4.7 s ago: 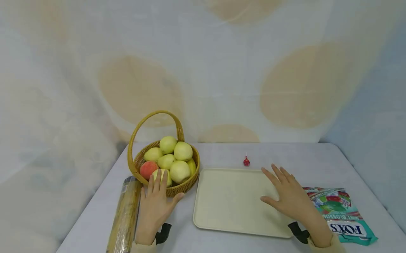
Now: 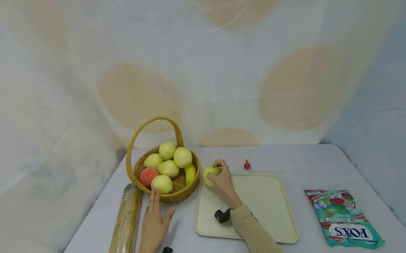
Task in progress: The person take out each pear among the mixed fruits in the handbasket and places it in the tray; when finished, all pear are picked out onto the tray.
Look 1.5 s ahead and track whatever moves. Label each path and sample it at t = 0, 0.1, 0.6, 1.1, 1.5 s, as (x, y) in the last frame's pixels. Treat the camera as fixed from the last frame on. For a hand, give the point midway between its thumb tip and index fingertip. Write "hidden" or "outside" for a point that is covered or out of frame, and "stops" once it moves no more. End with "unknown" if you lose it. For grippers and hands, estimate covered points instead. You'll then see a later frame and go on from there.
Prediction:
right hand: (212, 171) (211, 172) (206, 164) (195, 161) (190, 160)

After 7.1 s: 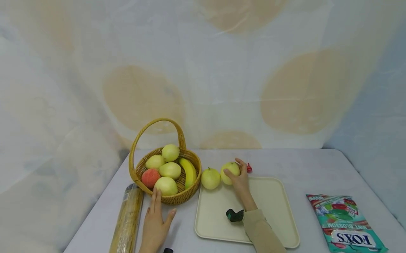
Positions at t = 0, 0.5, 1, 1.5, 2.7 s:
right hand: (231, 165) (236, 163) (240, 160) (237, 152) (180, 161)

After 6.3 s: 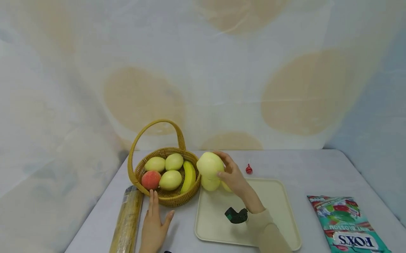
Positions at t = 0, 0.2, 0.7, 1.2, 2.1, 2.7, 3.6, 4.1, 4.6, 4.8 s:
pale yellow pear: (210, 165) (225, 166) (247, 170) (258, 183) (256, 198) (254, 196) (257, 183) (252, 181) stops
right hand: (215, 163) (230, 163) (251, 167) (262, 176) (261, 175) (250, 183) (253, 182) (253, 171) (233, 155) (213, 155)

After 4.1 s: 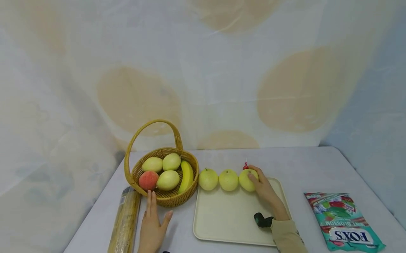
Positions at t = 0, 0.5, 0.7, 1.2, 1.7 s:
right hand: (250, 170) (230, 154) (211, 154) (182, 165) (168, 171)

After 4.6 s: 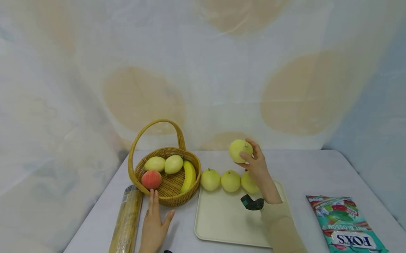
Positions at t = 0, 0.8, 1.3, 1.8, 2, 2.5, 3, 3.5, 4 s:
pale yellow pear: (240, 151) (279, 167) (274, 178) (275, 182) stops
right hand: (243, 146) (280, 158) (277, 168) (277, 171) (277, 172) (279, 156) (231, 155) (191, 162) (181, 161)

